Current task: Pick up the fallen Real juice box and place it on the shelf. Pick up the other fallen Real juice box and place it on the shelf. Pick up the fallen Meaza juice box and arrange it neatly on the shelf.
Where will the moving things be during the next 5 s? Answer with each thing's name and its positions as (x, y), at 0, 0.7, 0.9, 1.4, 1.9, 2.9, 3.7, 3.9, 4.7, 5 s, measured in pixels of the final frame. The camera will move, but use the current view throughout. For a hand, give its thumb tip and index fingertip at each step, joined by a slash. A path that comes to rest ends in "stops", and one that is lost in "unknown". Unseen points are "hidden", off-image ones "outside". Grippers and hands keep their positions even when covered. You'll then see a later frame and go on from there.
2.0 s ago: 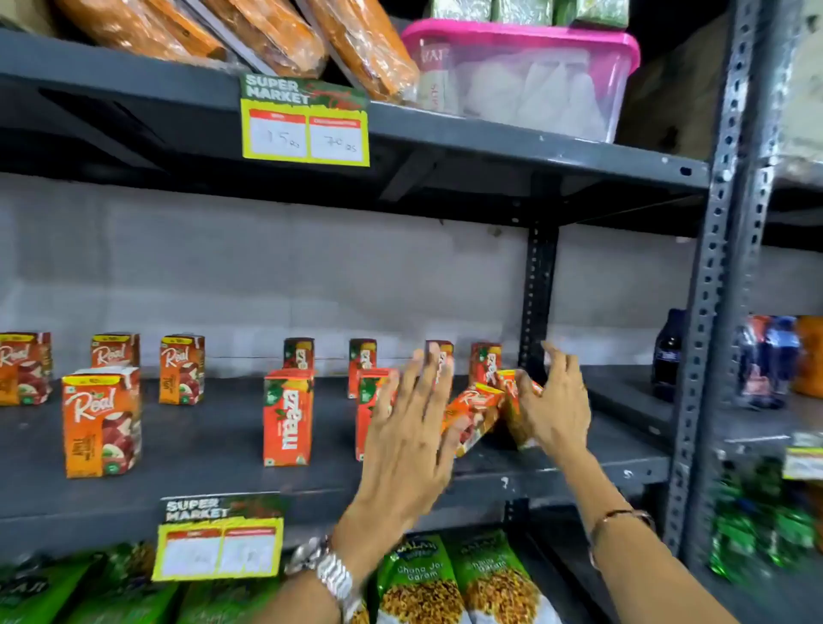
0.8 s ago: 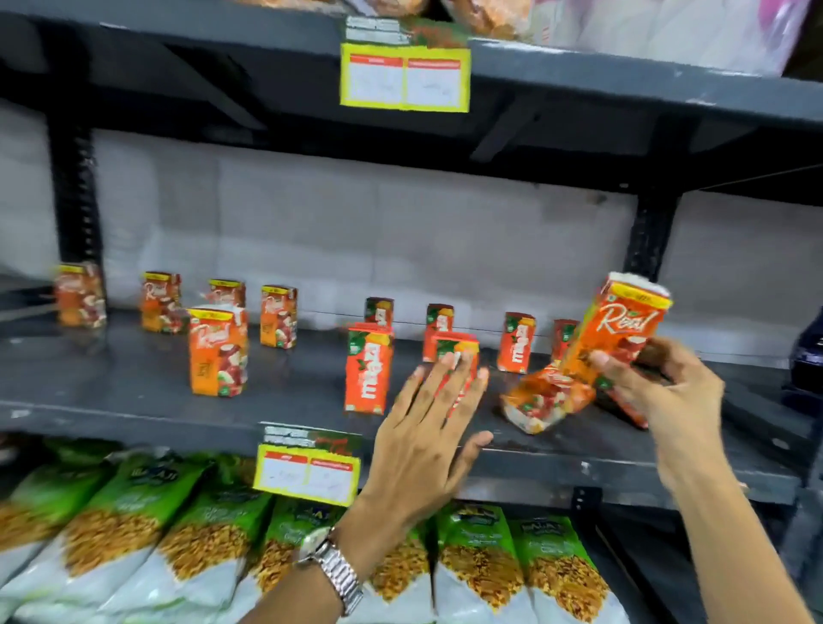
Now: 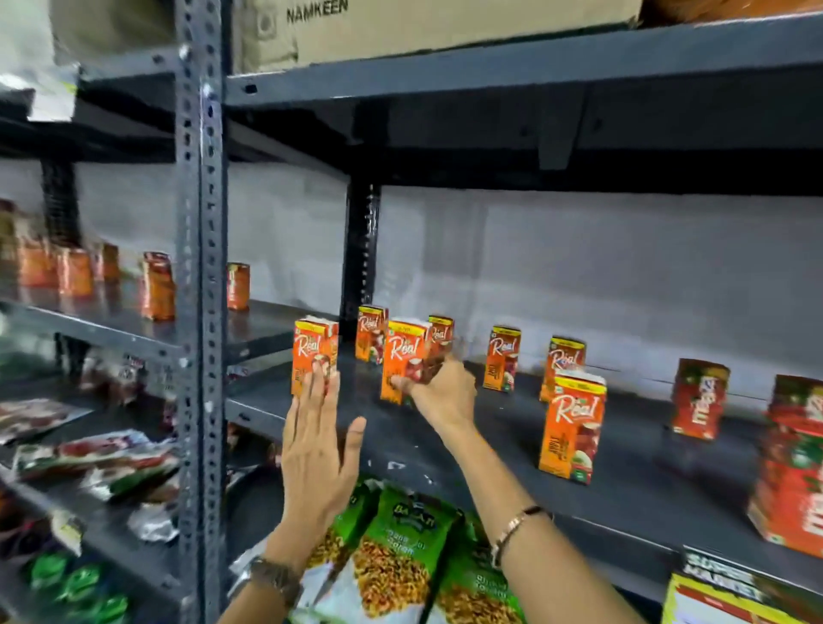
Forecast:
orange Real juice box: outside outside outside outside outside (466, 388) (458, 388) (458, 388) hidden hidden
left hand: (358, 413)/(335, 368) (477, 417)/(458, 364) (711, 488)/(694, 408) outside outside (437, 448)/(414, 403) (753, 531)/(726, 431) outside outside outside
right hand: (390, 376)/(424, 359) (584, 299)/(610, 265) outside outside outside (465, 385)/(493, 360) (777, 318)/(813, 268) outside outside outside

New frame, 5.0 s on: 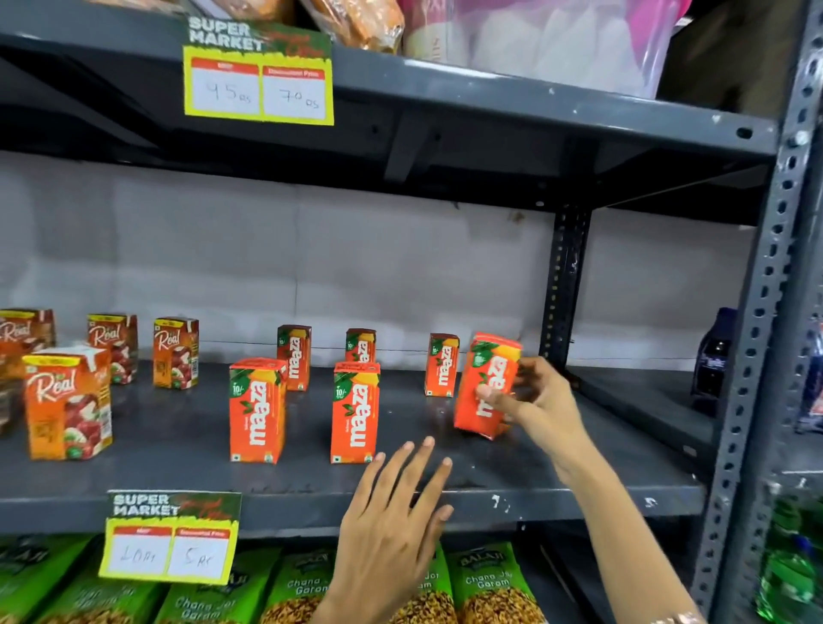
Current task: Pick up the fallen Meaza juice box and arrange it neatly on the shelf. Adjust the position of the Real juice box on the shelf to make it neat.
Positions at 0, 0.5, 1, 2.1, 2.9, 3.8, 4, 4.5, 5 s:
red-orange Maaza juice box: (487, 385) (455, 414) (455, 414) (453, 413) (452, 415) (457, 418) (463, 417) (426, 422) hidden
red-orange Maaza juice box: (497, 417) (497, 417) (496, 412) (524, 413) (535, 415) (536, 417) (543, 417) (470, 427) hidden
left hand: (444, 503)/(441, 461) (423, 508)/(424, 470) (423, 509)/(425, 469) (466, 448)/(423, 391) (459, 449)/(429, 403) (461, 453)/(431, 401) (465, 452)/(428, 392) (139, 406)/(130, 379) outside
right hand: (473, 391)/(498, 371) (503, 369)/(522, 366) (486, 395)/(513, 391) (520, 449)/(534, 400) (530, 452)/(537, 410) (531, 456)/(542, 412) (538, 455)/(549, 404) (324, 455)/(328, 438) outside

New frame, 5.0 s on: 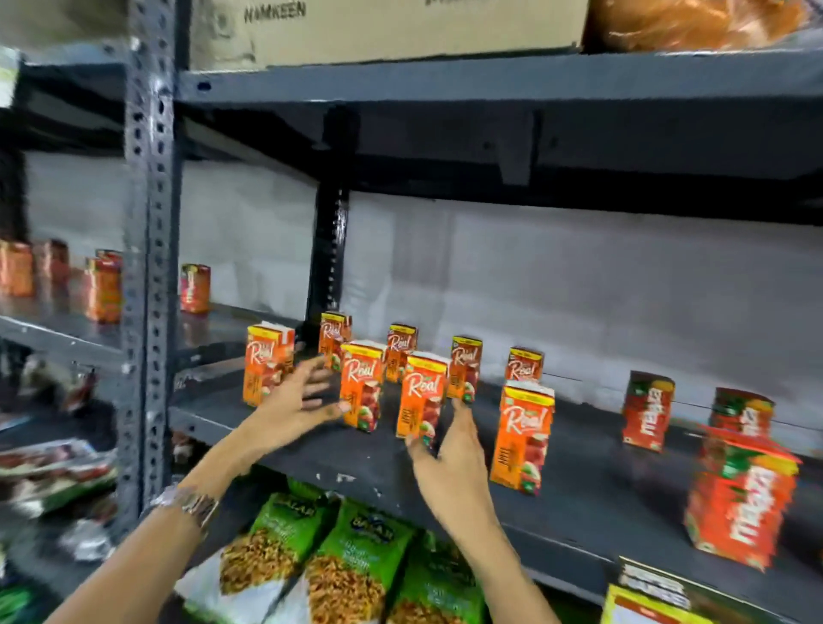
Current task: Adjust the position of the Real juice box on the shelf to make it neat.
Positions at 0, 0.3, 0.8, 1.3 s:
left hand: (350, 413)/(334, 359) (356, 399)/(348, 352) (336, 410)/(340, 360) (327, 411)/(341, 360)
right hand: (409, 430)/(449, 389) (416, 416)/(443, 386) (415, 430)/(437, 393) (413, 432)/(433, 396)

